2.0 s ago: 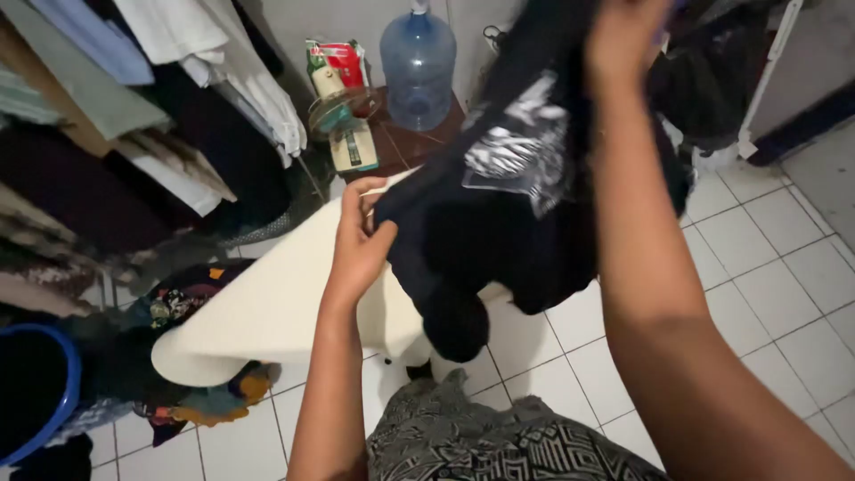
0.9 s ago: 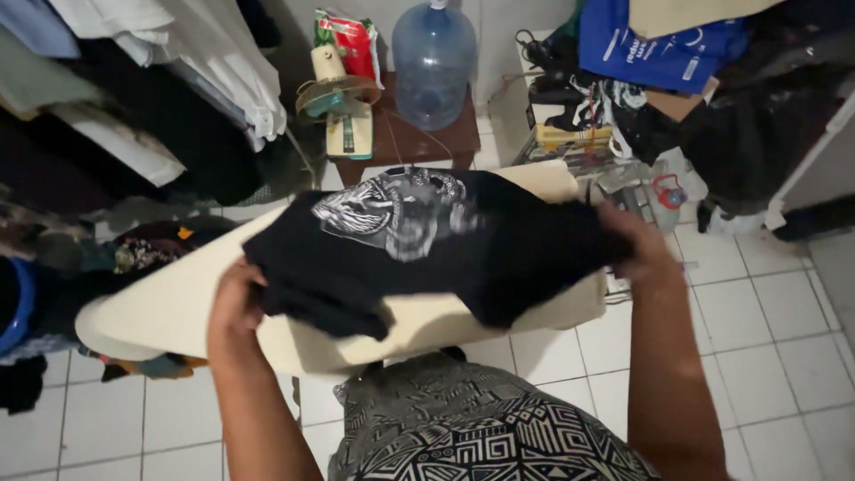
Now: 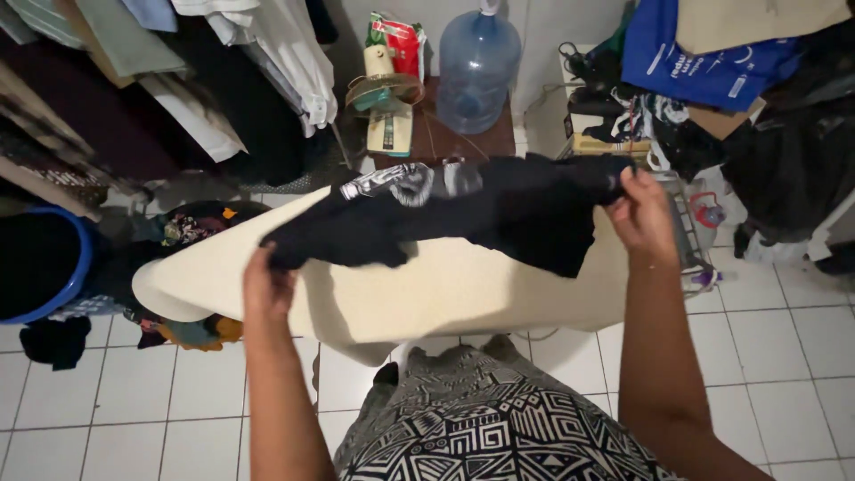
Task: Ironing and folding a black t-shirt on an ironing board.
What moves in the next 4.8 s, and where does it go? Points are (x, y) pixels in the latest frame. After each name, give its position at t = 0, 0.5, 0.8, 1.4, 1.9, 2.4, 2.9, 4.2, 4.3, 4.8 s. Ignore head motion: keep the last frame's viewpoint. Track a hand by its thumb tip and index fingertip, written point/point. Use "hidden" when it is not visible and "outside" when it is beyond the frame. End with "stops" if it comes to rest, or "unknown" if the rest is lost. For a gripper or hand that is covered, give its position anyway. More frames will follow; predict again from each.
black printed t-shirt: (448, 207) (435, 234) (432, 231) (442, 225) (468, 180) (432, 67) (414, 190) (422, 238) (424, 239) (432, 243)
left hand: (270, 245)/(276, 241) (277, 273)/(257, 269) (383, 275)/(365, 269) (306, 257)/(307, 242) (212, 221)/(212, 185) outside (209, 289)/(231, 283) (280, 231)/(290, 223) (288, 227)/(291, 214) (298, 234)/(299, 224)
right hand: (627, 169)/(619, 162) (571, 268)/(565, 243) (562, 287)/(559, 267) (593, 218)/(602, 188) (754, 113)/(779, 94) unknown

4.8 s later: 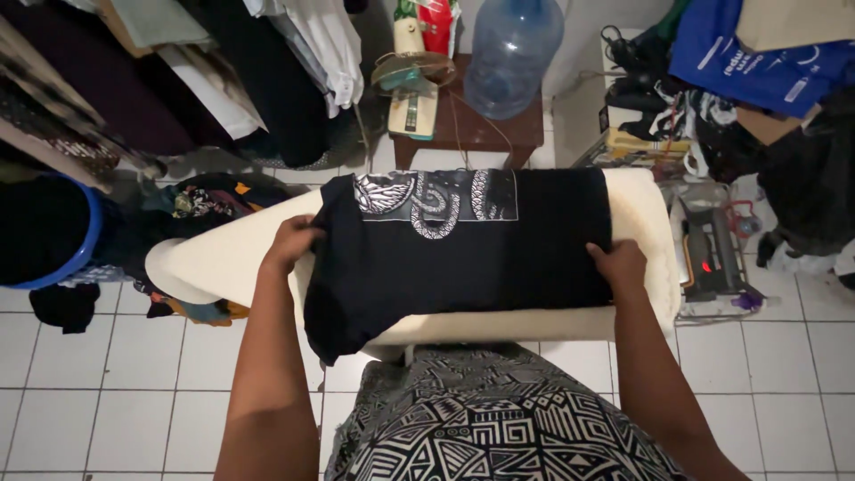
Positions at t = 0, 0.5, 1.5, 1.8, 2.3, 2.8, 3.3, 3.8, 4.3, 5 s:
black printed t-shirt: (458, 249) (451, 246) (456, 239) (452, 239) (454, 238) (453, 237) stops
left hand: (321, 231)/(322, 220) (296, 211)/(301, 213) (306, 201)/(279, 205) (315, 248)/(307, 257) (306, 243)/(306, 263) (299, 241)/(289, 239) (296, 226)/(288, 229) (394, 311)/(390, 300) (433, 262)/(421, 235) (459, 273)/(440, 234)
right hand: (588, 246)/(610, 248) (610, 249)/(620, 251) (590, 173)/(618, 179) (594, 248)/(615, 261) (602, 274)/(622, 289) (601, 284)/(618, 290) (598, 283)/(619, 289) (604, 280)/(615, 288) (555, 252)/(574, 225) (611, 260)/(632, 241)

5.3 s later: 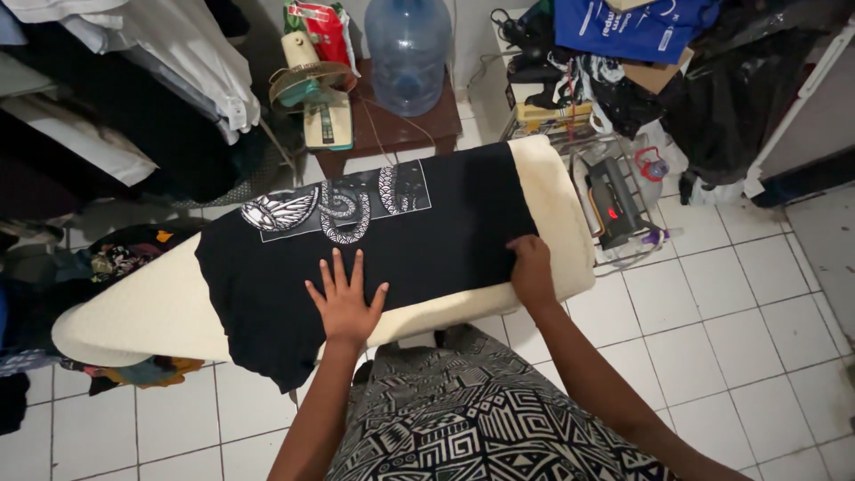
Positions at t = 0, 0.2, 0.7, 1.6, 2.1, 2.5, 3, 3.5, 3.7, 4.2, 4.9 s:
right hand: (522, 255)/(511, 239) (521, 251)/(511, 238) (523, 254)/(516, 240) (525, 252)/(516, 247) (523, 251)/(514, 241) (521, 252)/(512, 249) (523, 250)/(517, 240) (525, 254)/(516, 250) (524, 257)/(510, 245) (522, 257)/(513, 251) (444, 287)/(443, 245)

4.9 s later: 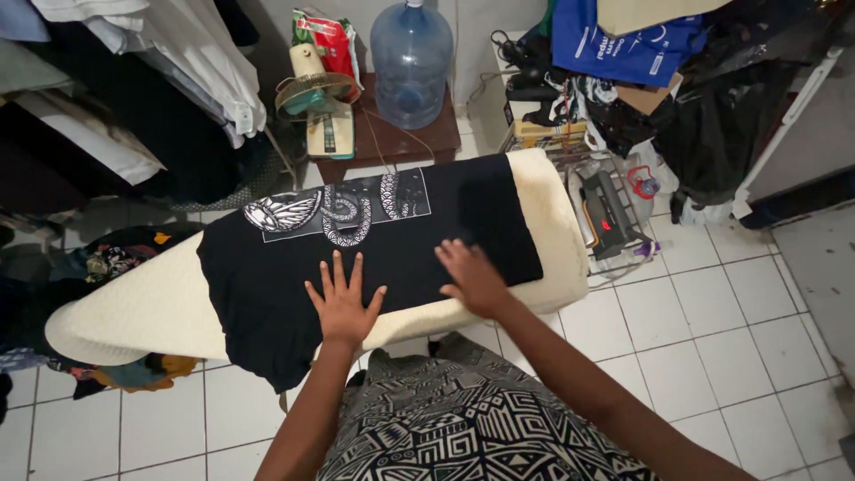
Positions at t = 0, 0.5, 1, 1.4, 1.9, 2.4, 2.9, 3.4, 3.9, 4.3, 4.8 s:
left hand: (383, 289)/(358, 254) (383, 290)/(358, 254) (383, 289)/(357, 255) (383, 289)/(358, 255) (383, 289)/(358, 255) (384, 290)/(358, 255) (385, 291)/(358, 255) (383, 290)/(357, 254) (390, 290)/(365, 253) (499, 314)/(502, 278) (527, 316)/(536, 282)
right hand: (444, 287)/(445, 246) (510, 235)/(507, 220) (491, 247)/(468, 235) (493, 246)/(472, 237) (495, 251)/(466, 238) (490, 246)/(474, 237) (461, 267)/(474, 226) (468, 249)/(473, 227) (565, 256)/(563, 248) (685, 266)/(699, 241) (659, 263)/(658, 249)

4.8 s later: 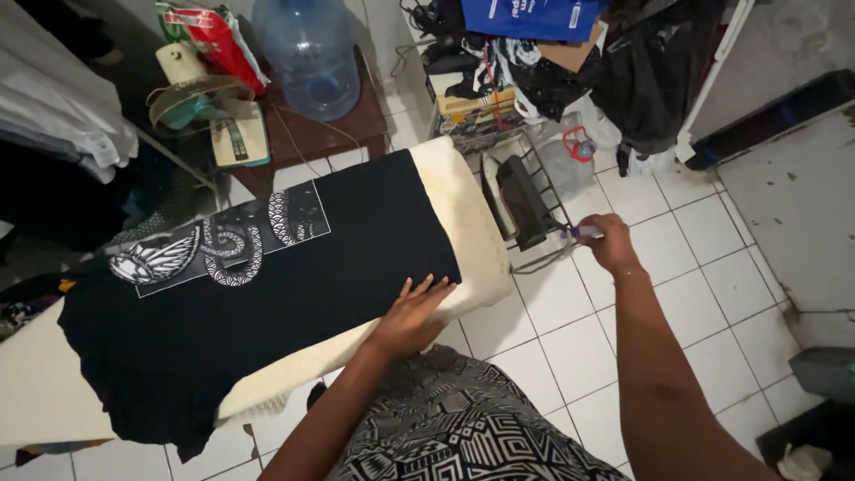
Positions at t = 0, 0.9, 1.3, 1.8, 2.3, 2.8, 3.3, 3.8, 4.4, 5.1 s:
clear spray bottle with purple nozzle: (577, 235) (353, 300) (297, 347) (439, 318) (515, 343) (579, 346) (594, 232) (580, 230) (578, 219) (578, 219)
dark electric iron: (521, 202) (521, 202) (521, 202) (521, 202) (521, 202) (521, 202) (521, 202) (521, 202) (531, 193) (377, 255)
left hand: (443, 324)/(451, 285) (221, 326)/(201, 299) (68, 401)/(27, 383) (130, 357)/(101, 334) (213, 308)/(197, 283) (277, 284)/(271, 259) (310, 281)/(313, 261) (293, 297)/(294, 277) (242, 327)/(240, 308) (231, 357)/(221, 348)
right hand: (586, 239)/(582, 225) (348, 224)/(336, 222) (215, 310)/(240, 320) (421, 250)/(419, 271) (514, 273)/(506, 300) (576, 274)/(572, 282) (593, 212)/(601, 204) (591, 231)/(589, 219) (509, 172)/(533, 167) (381, 243)/(397, 222)

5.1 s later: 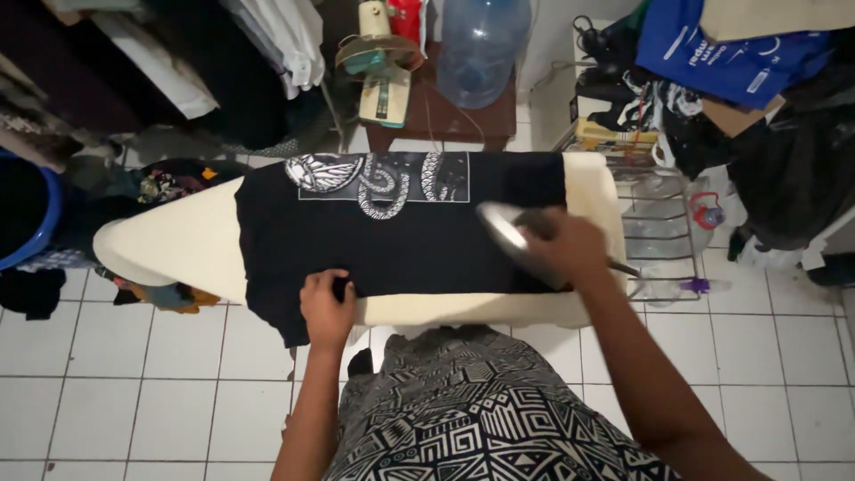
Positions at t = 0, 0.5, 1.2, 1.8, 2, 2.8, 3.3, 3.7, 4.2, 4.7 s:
black printed t-shirt: (397, 230) (397, 228) (407, 229) (414, 227) stops
dark electric iron: (528, 242) (488, 239) (389, 269) (570, 225) (533, 239) (522, 229) (576, 170) (522, 260) (394, 231) (330, 235)
left hand: (349, 286)/(343, 274) (347, 300)/(334, 287) (335, 313)/(329, 303) (393, 260)/(365, 227) (400, 266)/(366, 232) (399, 266)/(366, 231) (395, 263)/(362, 227) (359, 252)/(344, 232) (263, 196)/(247, 206) (254, 194)/(245, 195)
right hand: (524, 233)/(540, 219) (479, 237)/(499, 227) (376, 273)/(399, 257) (557, 204)/(582, 217) (524, 220)/(544, 226) (511, 216)/(537, 222) (562, 155)/(588, 162) (511, 265)/(532, 252) (390, 234)/(413, 227) (329, 240)/(354, 229)

